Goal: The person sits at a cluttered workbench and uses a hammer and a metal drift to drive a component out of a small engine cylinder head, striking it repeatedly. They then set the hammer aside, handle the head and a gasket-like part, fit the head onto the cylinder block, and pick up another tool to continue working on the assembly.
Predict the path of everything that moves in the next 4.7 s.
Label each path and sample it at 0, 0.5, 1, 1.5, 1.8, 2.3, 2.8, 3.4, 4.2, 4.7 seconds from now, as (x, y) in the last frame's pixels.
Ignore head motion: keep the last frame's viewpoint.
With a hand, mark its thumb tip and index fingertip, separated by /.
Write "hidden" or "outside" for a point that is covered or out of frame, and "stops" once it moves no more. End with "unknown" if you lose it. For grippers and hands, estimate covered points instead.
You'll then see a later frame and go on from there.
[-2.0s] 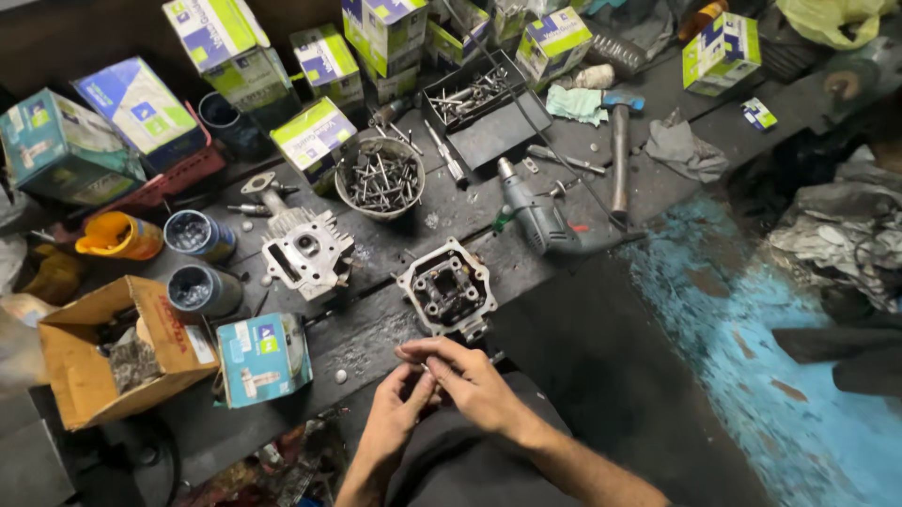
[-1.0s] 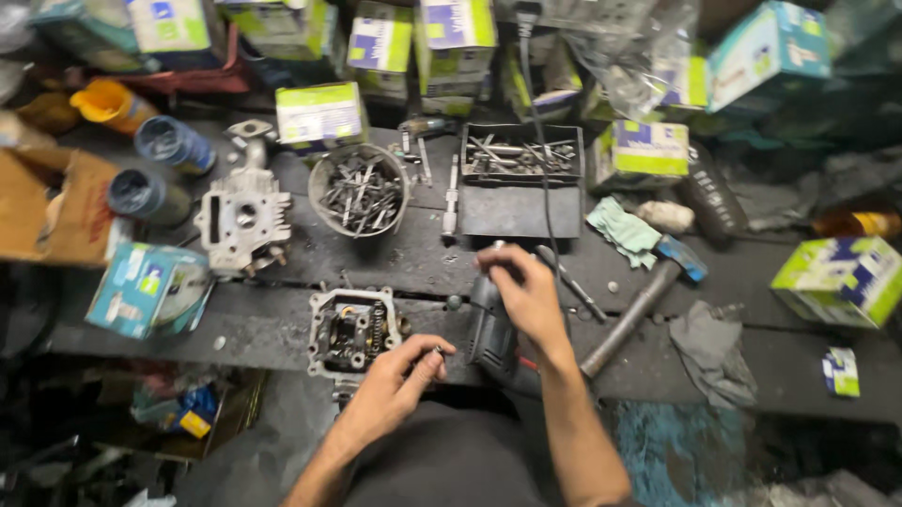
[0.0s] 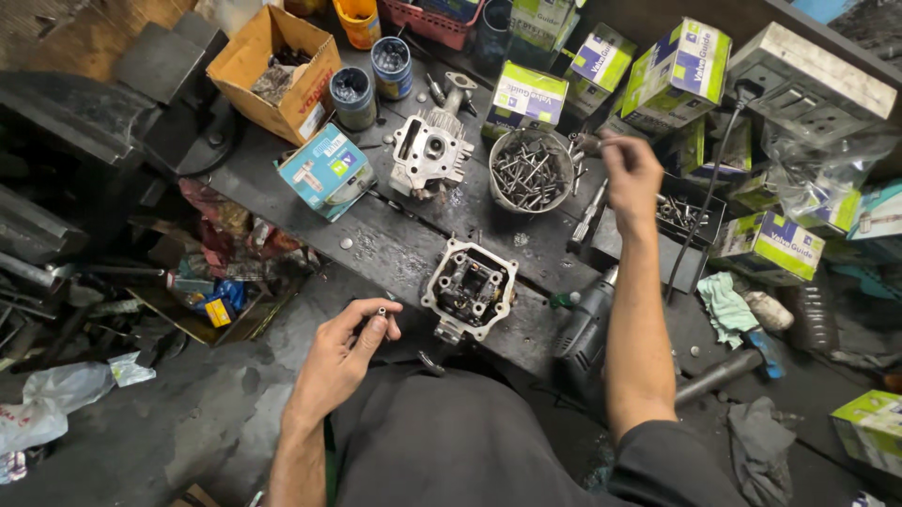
small tubular valve guide: (382, 311) (405, 307) (390, 299) hidden hidden hidden hidden (409, 362) (459, 295) (485, 260)
thin steel rod: hidden (424, 316) (415, 310) (387, 313) (390, 305) (429, 320) (546, 216) (585, 197) stops
left hand: (385, 322)/(396, 309) (408, 314)/(411, 296) (399, 311)/(405, 295) (388, 330)/(393, 319) (392, 303)/(377, 291) (417, 329)/(466, 305) (361, 434)/(374, 418) (400, 371)/(408, 352) (489, 353)/(499, 338) (481, 265)/(482, 260)
right hand: (607, 140)/(607, 136) (436, 326)/(432, 312) (424, 326)/(426, 309) (421, 354)/(403, 348) (412, 356)/(404, 354) (443, 328)/(477, 308) (562, 220)/(556, 208) (597, 187)/(603, 176) (500, 358)/(488, 377) (628, 348)/(642, 346)

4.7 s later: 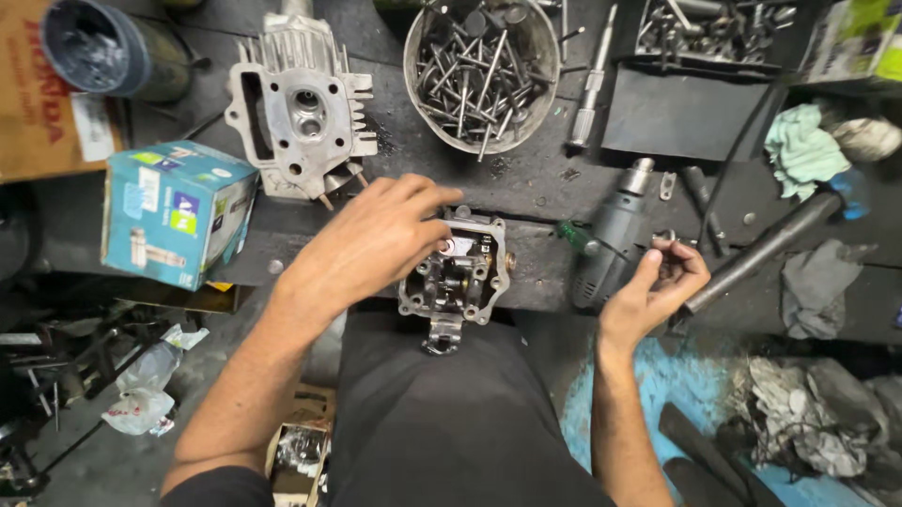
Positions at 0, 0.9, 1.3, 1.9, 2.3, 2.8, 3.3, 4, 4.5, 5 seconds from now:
thick steel drift punch: (705, 208) (705, 208) (705, 208) (705, 208) (705, 208) (705, 208) (705, 208) (705, 208) (716, 175) (561, 346)
left hand: (442, 249)/(441, 234) (434, 246)/(454, 236) (413, 234)/(450, 217) (433, 231)/(448, 227) (433, 223)/(445, 216) (434, 223)/(438, 208) (390, 319)/(387, 293) (361, 311)/(362, 289) (397, 302)/(403, 280) (545, 334)/(566, 286)
right hand: (655, 254)/(674, 248) (621, 253)/(642, 246) (619, 252)/(640, 243) (616, 238)/(641, 228) (614, 234)/(638, 220) (643, 239)/(655, 228) (569, 148)/(575, 116) (625, 141)/(637, 142) (700, 176)/(724, 158) (597, 370)/(615, 336)

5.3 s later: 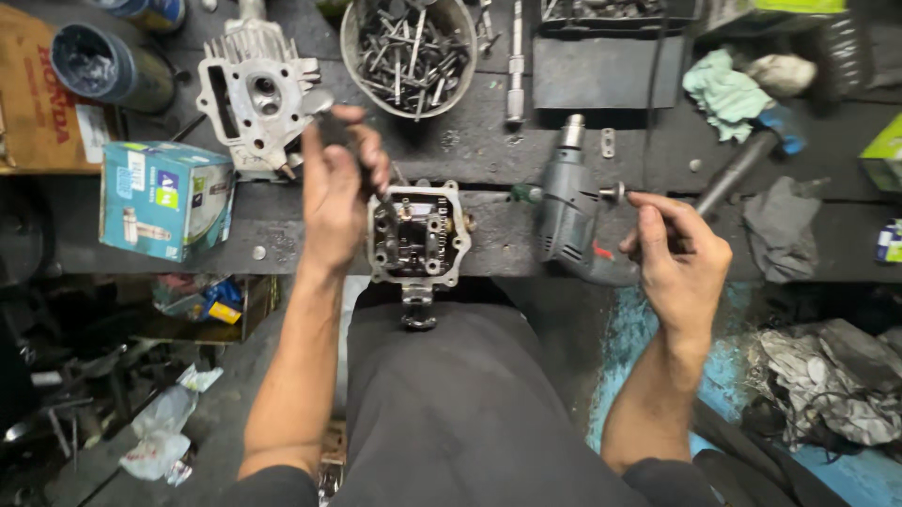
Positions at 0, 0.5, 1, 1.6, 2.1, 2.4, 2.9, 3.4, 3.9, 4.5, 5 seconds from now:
blue-headed hammer: (733, 175) (733, 175) (732, 193) (737, 231) (568, 234) (544, 201) (525, 188) (530, 143) (523, 192) (533, 89) (576, 107)
thick steel drift punch: (347, 148) (405, 135) (414, 154) (411, 154) (415, 150) (424, 153) (421, 154) (422, 153) (413, 151) (415, 150) (401, 141)
left hand: (340, 149)/(359, 121) (405, 139)/(428, 119) (425, 179)/(418, 156) (416, 169)/(423, 153) (419, 168)/(432, 162) (424, 169)/(431, 140) (420, 170)/(430, 148) (421, 170)/(434, 167) (447, 173)/(436, 159) (453, 159)/(425, 175) (440, 153)/(415, 168)
right hand: (643, 208)/(634, 197) (717, 189)/(708, 186) (722, 154)/(764, 159) (754, 201)/(728, 209) (544, 197)/(519, 191) (509, 141)/(484, 141) (479, 128)/(457, 140) (475, 62)/(443, 80) (460, 123)/(445, 144) (479, 3)/(466, 14) (557, 14)/(516, 28)

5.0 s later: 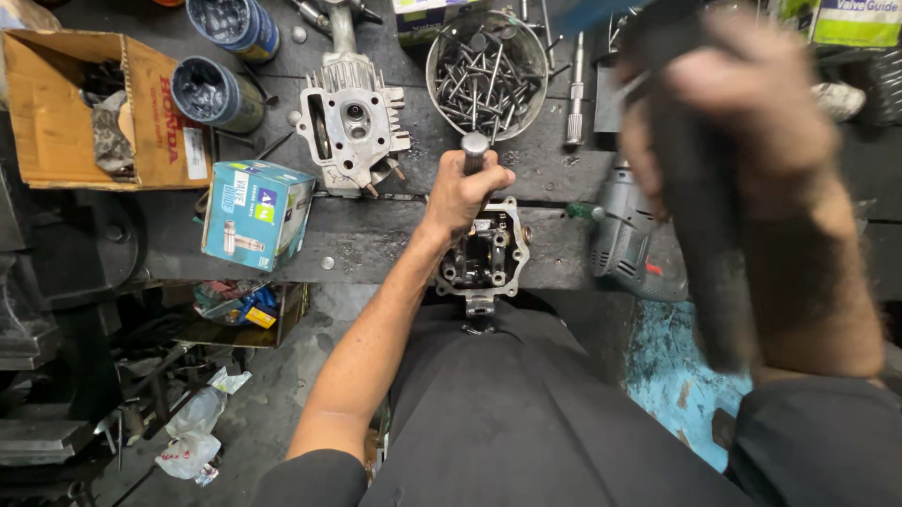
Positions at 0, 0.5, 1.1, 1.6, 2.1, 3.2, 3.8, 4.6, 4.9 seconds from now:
blue-headed hammer: (688, 148) (621, 206) (587, 211) (727, 60) (640, 183) (703, 29) (801, 97) (805, 11) (579, 208)
right hand: (686, 72)/(629, 77) (549, 143)/(535, 174) (521, 136)/(534, 169) (779, 43)/(716, 34) (593, 109)/(587, 127) (650, 47)/(617, 39) outside outside (507, 145)/(529, 174)

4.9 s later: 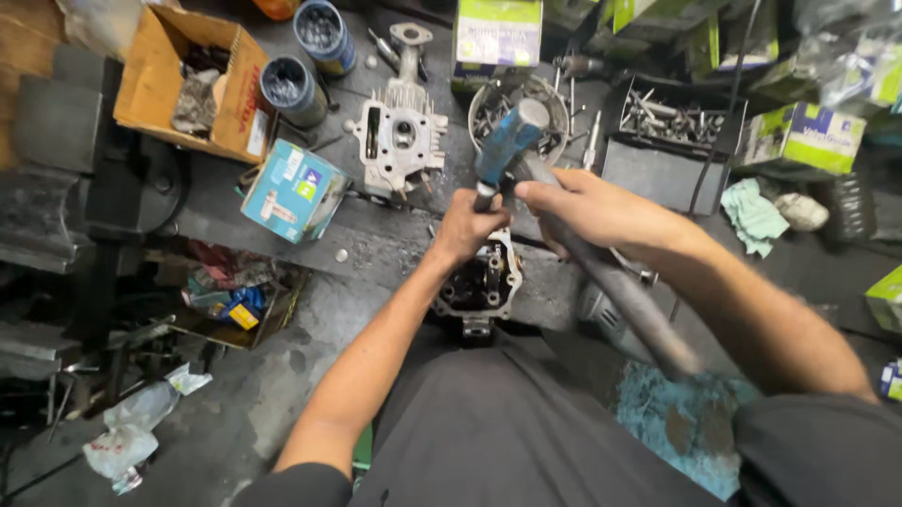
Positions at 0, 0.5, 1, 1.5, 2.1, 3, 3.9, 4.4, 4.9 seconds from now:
blue-headed hammer: (578, 242) (732, 43) (661, 168) (572, 245) (660, 131) (560, 234) (595, 225) (686, 105) (812, 140)
right hand: (528, 177)/(540, 208) (824, 10)/(737, 37) (630, 117)/(618, 159) (525, 190)/(523, 205) (630, 124)/(626, 117) (537, 199)/(533, 209) (530, 174)/(545, 207) (634, 101)/(633, 77) (839, 42)/(766, 55)

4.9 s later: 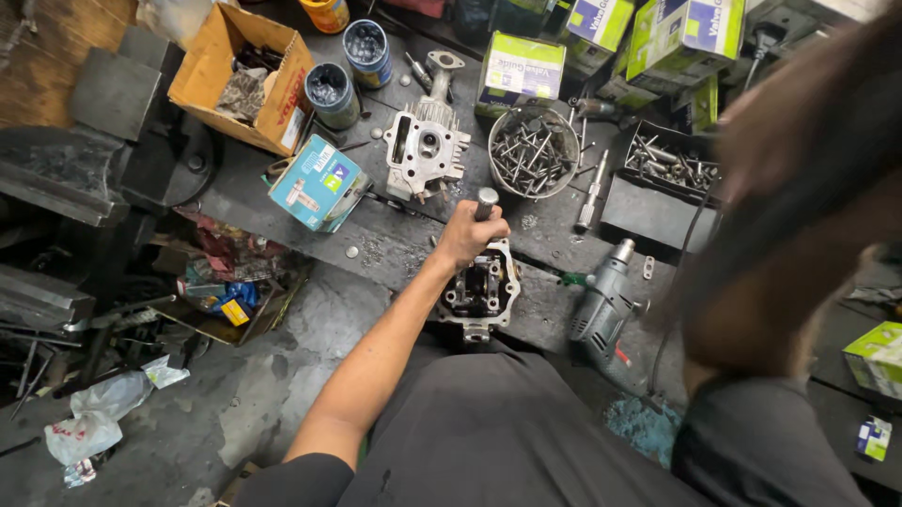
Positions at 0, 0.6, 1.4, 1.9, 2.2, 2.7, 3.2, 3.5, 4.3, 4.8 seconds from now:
blue-headed hammer: (789, 176) (615, 229) (688, 189) (563, 253) (754, 170) (587, 255) (719, 67) (569, 239) (583, 242) (729, 59)
right hand: (812, 96)/(755, 105) (573, 174)/(591, 222) (669, 146)/(638, 164) (516, 208)/(521, 231) (725, 134)/(680, 155) (532, 215)/(537, 238) (768, 61)/(670, 72) (525, 197)/(529, 220) (524, 207)/(542, 236) (728, 37)/(698, 42)

